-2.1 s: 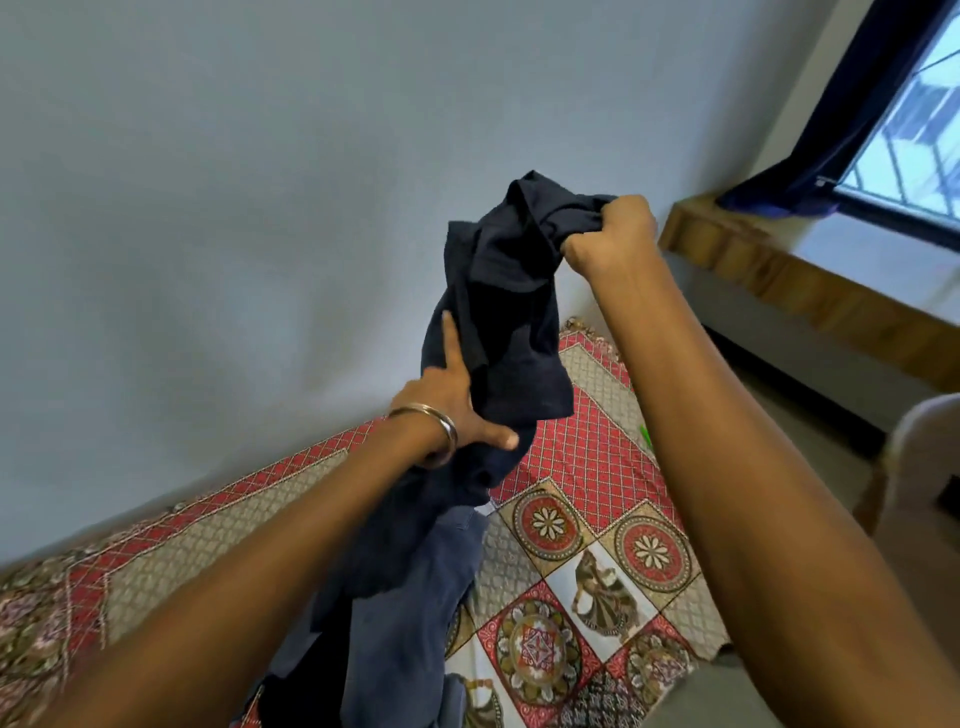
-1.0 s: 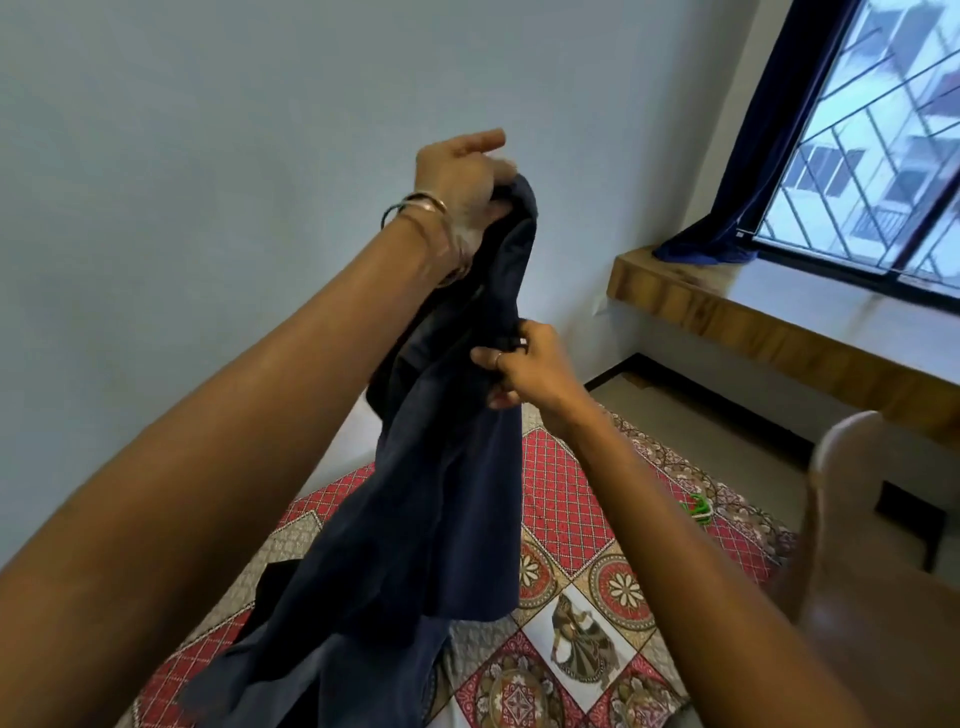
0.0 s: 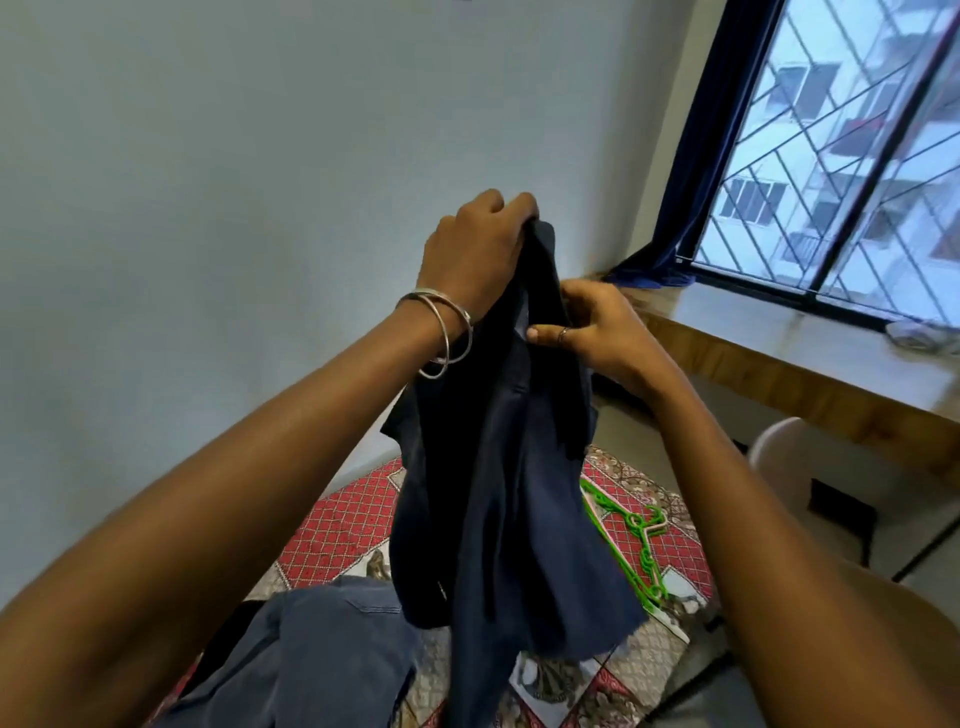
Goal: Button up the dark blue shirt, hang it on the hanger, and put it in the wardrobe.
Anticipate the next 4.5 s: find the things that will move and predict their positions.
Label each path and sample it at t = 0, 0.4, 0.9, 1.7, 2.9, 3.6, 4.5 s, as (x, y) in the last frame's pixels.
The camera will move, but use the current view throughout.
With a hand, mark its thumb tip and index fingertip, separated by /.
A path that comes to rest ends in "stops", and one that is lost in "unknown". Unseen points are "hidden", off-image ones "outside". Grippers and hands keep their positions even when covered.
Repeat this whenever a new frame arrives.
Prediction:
dark blue shirt: (502, 465) (516, 502) (511, 542) (526, 615) (511, 583) (523, 597) (509, 629)
left hand: (509, 216)/(518, 205) (475, 232)/(467, 227) (425, 394)/(419, 388) (461, 462)/(453, 455) outside/(473, 682) outside/(476, 681) outside
right hand: (522, 337)/(533, 307) (611, 344)/(618, 327) (664, 386)/(664, 385) (630, 466)/(618, 465) (581, 722)/outside (621, 679)/(611, 649) outside

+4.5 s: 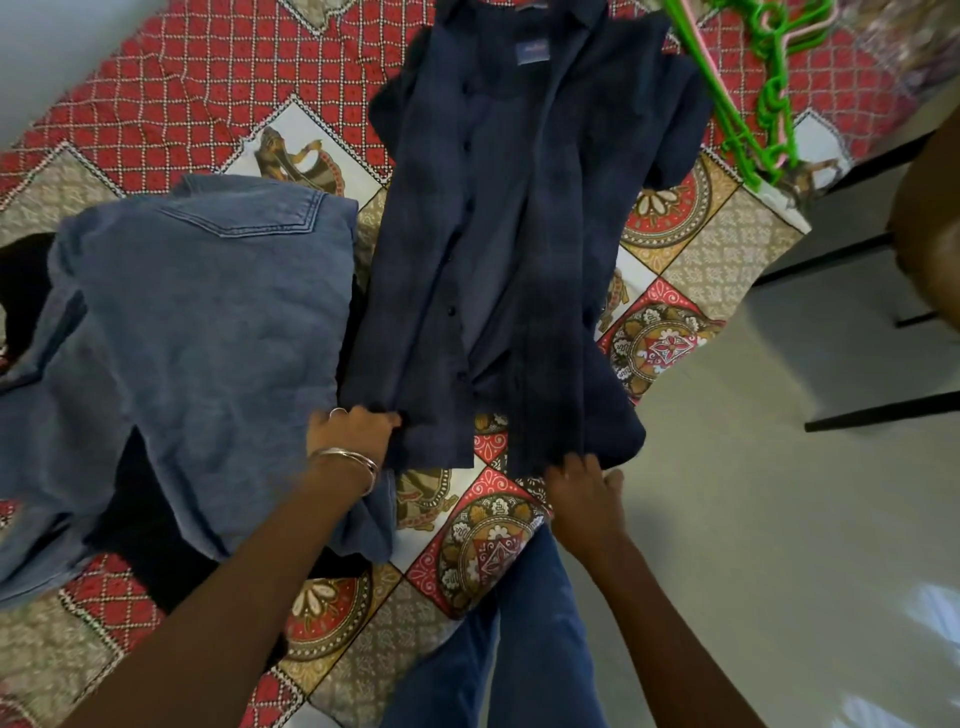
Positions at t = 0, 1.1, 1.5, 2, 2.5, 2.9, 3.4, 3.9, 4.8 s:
dark blue shirt: (510, 240) (500, 242) (500, 235) (499, 234) (497, 237) (496, 237) (500, 234) (492, 230) (500, 224)
left hand: (378, 436)/(398, 415) (467, 375)/(461, 378) (476, 379)/(477, 381) (477, 377)/(480, 383) (484, 364)/(480, 386) (468, 374)/(469, 377) (445, 342)/(443, 342) (481, 325)/(477, 329) (472, 306)/(472, 318)
right hand: (559, 504)/(548, 472) (496, 382)/(494, 378) (495, 379)/(493, 367) (496, 380)/(493, 369) (486, 388)/(487, 383) (496, 383)/(490, 383) (510, 350)/(516, 361) (503, 327)/(516, 319) (517, 312)/(513, 306)

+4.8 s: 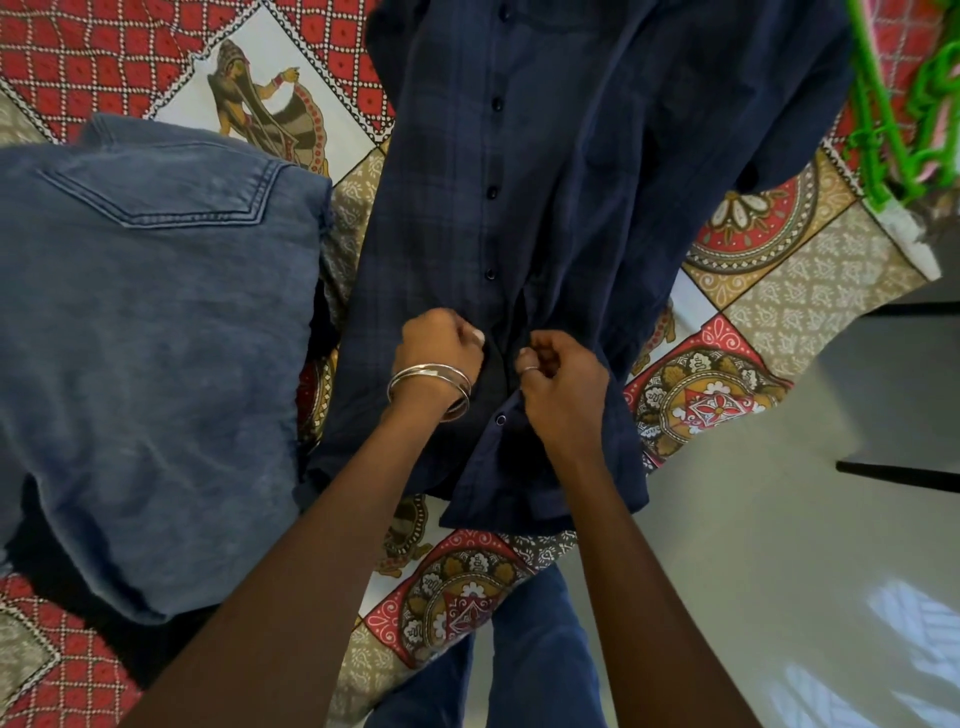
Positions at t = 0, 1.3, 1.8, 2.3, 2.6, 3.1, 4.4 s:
dark blue shirt: (525, 225) (521, 222) (528, 224) (525, 225) (531, 229) (535, 234) (524, 342)
left hand: (475, 330)/(473, 343) (507, 314)/(502, 330) (490, 329)/(495, 337) (484, 317)/(476, 290) (479, 321)/(468, 304) (359, 492)/(344, 396) (418, 483)/(450, 437)
right hand: (531, 349)/(527, 337) (502, 346)/(501, 345) (507, 344)/(505, 343) (505, 334)/(500, 325) (539, 345)/(528, 333) (590, 516)/(633, 468) (551, 534)/(545, 499)

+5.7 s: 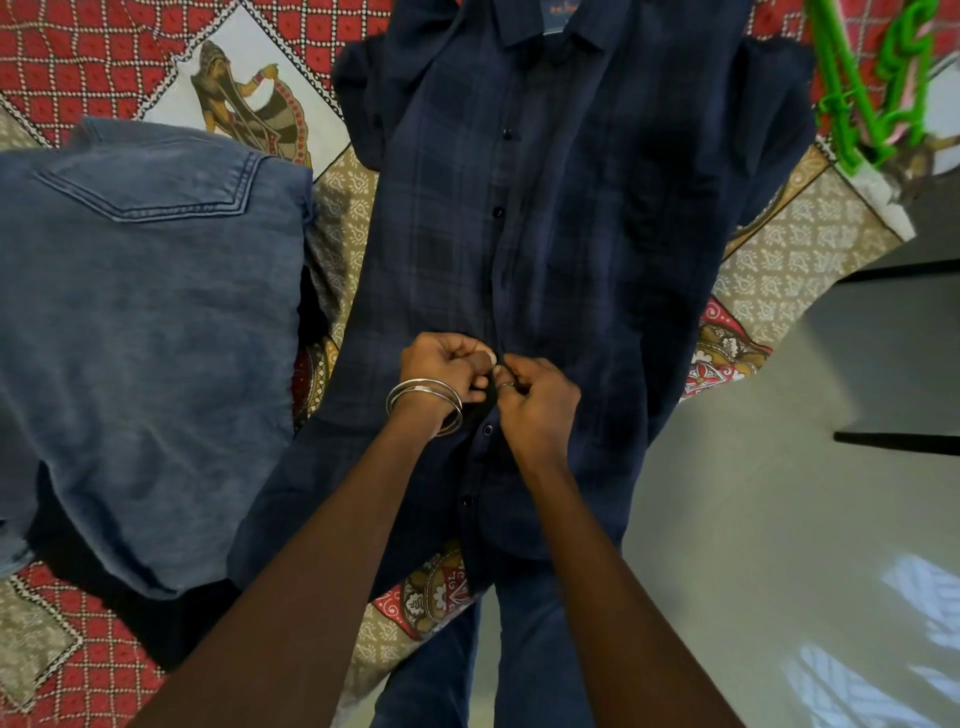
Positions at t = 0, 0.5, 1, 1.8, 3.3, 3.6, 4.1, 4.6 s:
dark blue shirt: (518, 285) (516, 282) (513, 284) (512, 281) (520, 261) (518, 258) (520, 257) (516, 246)
left hand: (486, 360)/(491, 360) (484, 349)/(485, 352) (483, 341)/(482, 354) (440, 296)/(456, 274) (495, 274)/(497, 284) (494, 275)/(492, 287) (493, 270)/(498, 273) (508, 261)/(504, 267)
right hand: (508, 373)/(504, 359) (500, 360)/(491, 357) (487, 367)/(492, 357) (511, 309)/(515, 295) (521, 282)/(519, 271) (517, 283)/(510, 274) (519, 282)/(508, 281) (504, 284)/(504, 280)

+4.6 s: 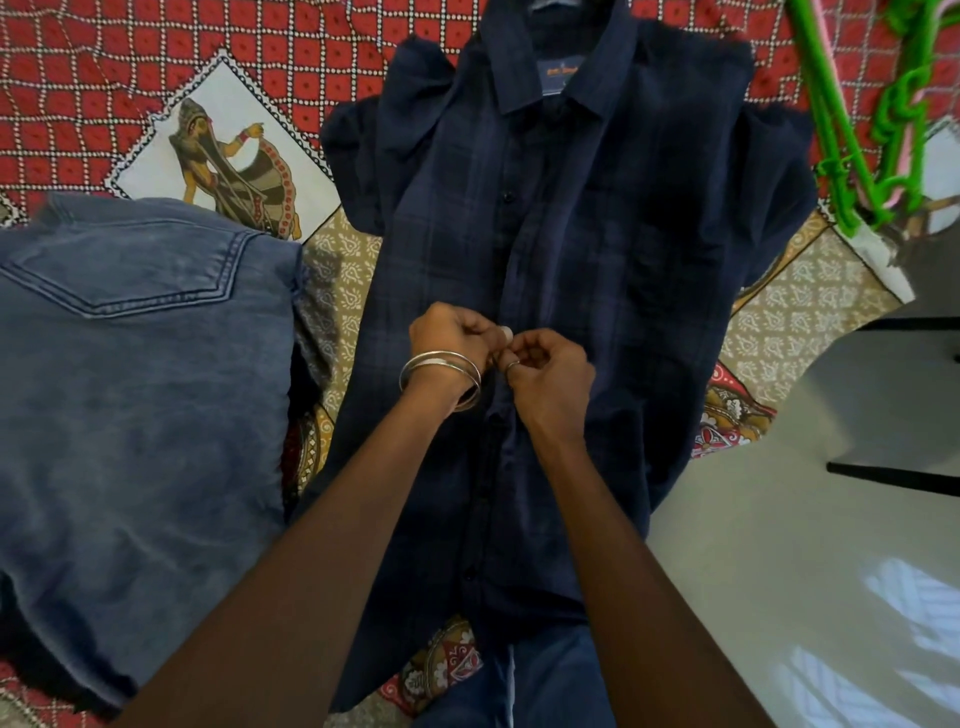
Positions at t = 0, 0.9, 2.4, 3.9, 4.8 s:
dark blue shirt: (518, 315) (516, 322) (514, 354) (503, 367) (502, 363)
left hand: (509, 329)/(505, 337) (481, 339)/(488, 318) (512, 260)/(505, 276) (350, 212)/(339, 247) (340, 166)/(262, 194)
right hand: (505, 353)/(506, 351) (518, 356)/(508, 357) (531, 279)/(532, 257) (731, 269)/(745, 279) (809, 232)/(757, 239)

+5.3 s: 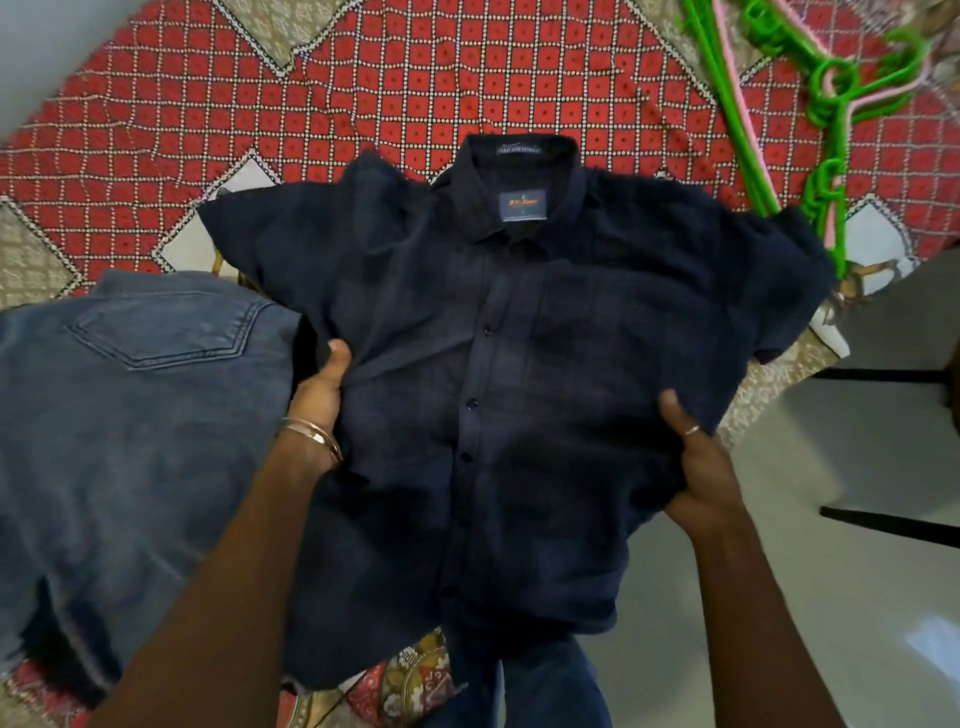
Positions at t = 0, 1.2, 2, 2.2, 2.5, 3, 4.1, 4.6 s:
dark blue shirt: (480, 398) (469, 455) (493, 436) (493, 436) (493, 436) (493, 436) (485, 448) (491, 447)
green plastic hanger: (795, 105) (795, 105) (850, 55) (797, 14) (606, 164) (495, 295) (543, 78) (519, 206)
left hand: (357, 336)/(369, 365) (534, 341)/(552, 341) (686, 162)/(698, 167) (648, 41)/(672, 68) (489, 148)/(497, 101) (380, 235)/(402, 211) (401, 205)/(394, 206) (364, 181)/(353, 187)
right hand: (649, 396)/(642, 388) (711, 325)/(717, 323) (880, 211)/(864, 211) (857, 221)/(851, 204) (701, 284)/(697, 278) (546, 299)/(603, 249) (555, 118)/(562, 101) (568, 198)/(570, 189)

